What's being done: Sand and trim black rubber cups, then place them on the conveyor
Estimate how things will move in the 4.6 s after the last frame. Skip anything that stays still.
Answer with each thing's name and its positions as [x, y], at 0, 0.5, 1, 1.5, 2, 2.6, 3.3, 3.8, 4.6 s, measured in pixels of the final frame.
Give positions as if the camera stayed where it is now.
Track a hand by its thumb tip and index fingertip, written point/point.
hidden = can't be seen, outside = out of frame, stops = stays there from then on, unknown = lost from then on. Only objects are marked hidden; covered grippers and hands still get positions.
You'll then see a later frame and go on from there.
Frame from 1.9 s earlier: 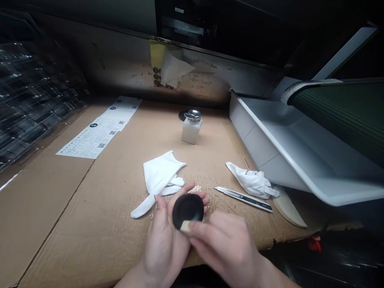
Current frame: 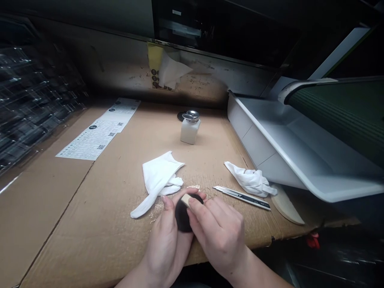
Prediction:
black oval rubber cup: [188, 213] [188, 214] [192, 220] [190, 213] [187, 210] [187, 209] [183, 208] [203, 228] [205, 240]
cream half-round sanding pad: [188, 200] [244, 175] [215, 189] [229, 213] [189, 225] [221, 194] [229, 217] stops
silver and black utility knife: [242, 198] [242, 198] [242, 198] [242, 198] [242, 198] [242, 198] [232, 194] [251, 202] [260, 234]
left hand: [167, 194]/[191, 187] [169, 193]/[197, 189] [177, 194]/[200, 191] [166, 197]/[196, 189] [169, 197]/[193, 192] [168, 192]/[189, 187] [166, 194]/[183, 182] [218, 244]/[202, 204] [221, 254]/[210, 219]
right hand: [194, 208]/[189, 197] [241, 177]/[244, 165] [223, 193]/[214, 196] [230, 217]/[227, 210] [198, 234]/[191, 224] [225, 202]/[217, 195] [232, 194]/[230, 190] [262, 211]/[249, 197] [280, 245]/[257, 231]

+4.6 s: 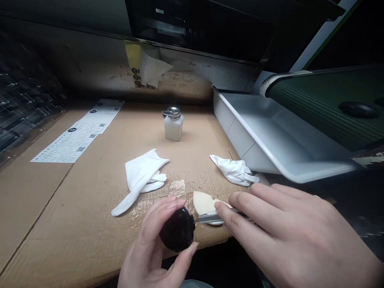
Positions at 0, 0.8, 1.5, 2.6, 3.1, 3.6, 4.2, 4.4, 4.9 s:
black oval rubber cup: [177, 229] [173, 227] [169, 224] hidden hidden [59, 205] stops
silver and black utility knife: [221, 217] [216, 215] [226, 200] [223, 182] [232, 183] stops
white cotton glove: [143, 176] [143, 176] [143, 176] [143, 176] [143, 176] [143, 176] [143, 181] [163, 210] [179, 201]
black oval rubber cup: [359, 110] [359, 110] [359, 110] [359, 110] [310, 132] [248, 161] [206, 212] [224, 202] [205, 205]
left hand: [192, 241]/[179, 209] [190, 239]/[174, 208] [179, 234]/[168, 207] unknown
right hand: [235, 224]/[223, 216] [234, 224]/[228, 228] [242, 202]/[227, 197] [227, 187]/[221, 181] [331, 106]/[339, 81] [246, 171]/[243, 129] [210, 219]/[194, 195] [224, 208]/[216, 183] [205, 213]/[190, 199]

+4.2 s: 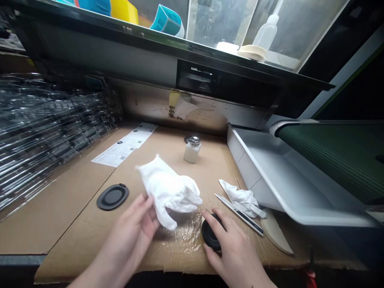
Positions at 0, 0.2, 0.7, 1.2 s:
white cotton glove: [169, 190] [178, 219] [189, 217] [178, 215]
black oval rubber cup: [212, 232] [230, 226] [213, 225] [224, 219]
left hand: [157, 195]/[163, 189] [149, 248]/[161, 255] [193, 197]/[207, 192] [163, 196]/[162, 210]
right hand: [215, 241]/[204, 213] [229, 232]/[224, 206] [212, 233]/[200, 216] [220, 227]/[212, 211]

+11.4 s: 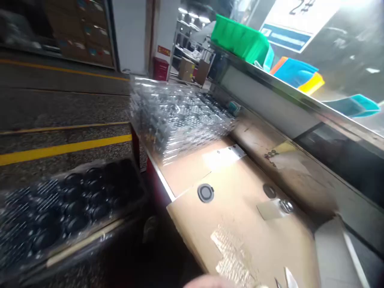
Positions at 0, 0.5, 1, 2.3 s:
white cotton glove: hidden [254, 208] outside outside

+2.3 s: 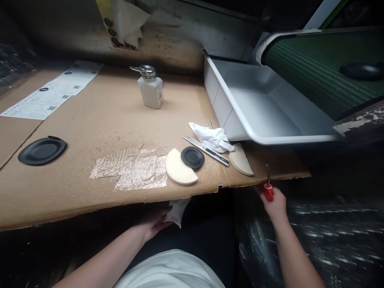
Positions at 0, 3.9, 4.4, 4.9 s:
white cotton glove: [176, 212] hidden [115, 153] [122, 154]
red air blow gun: [268, 191] [282, 188] [265, 191] [265, 191]
right hand: [260, 189]/[266, 192] [269, 182]/[266, 181] unknown

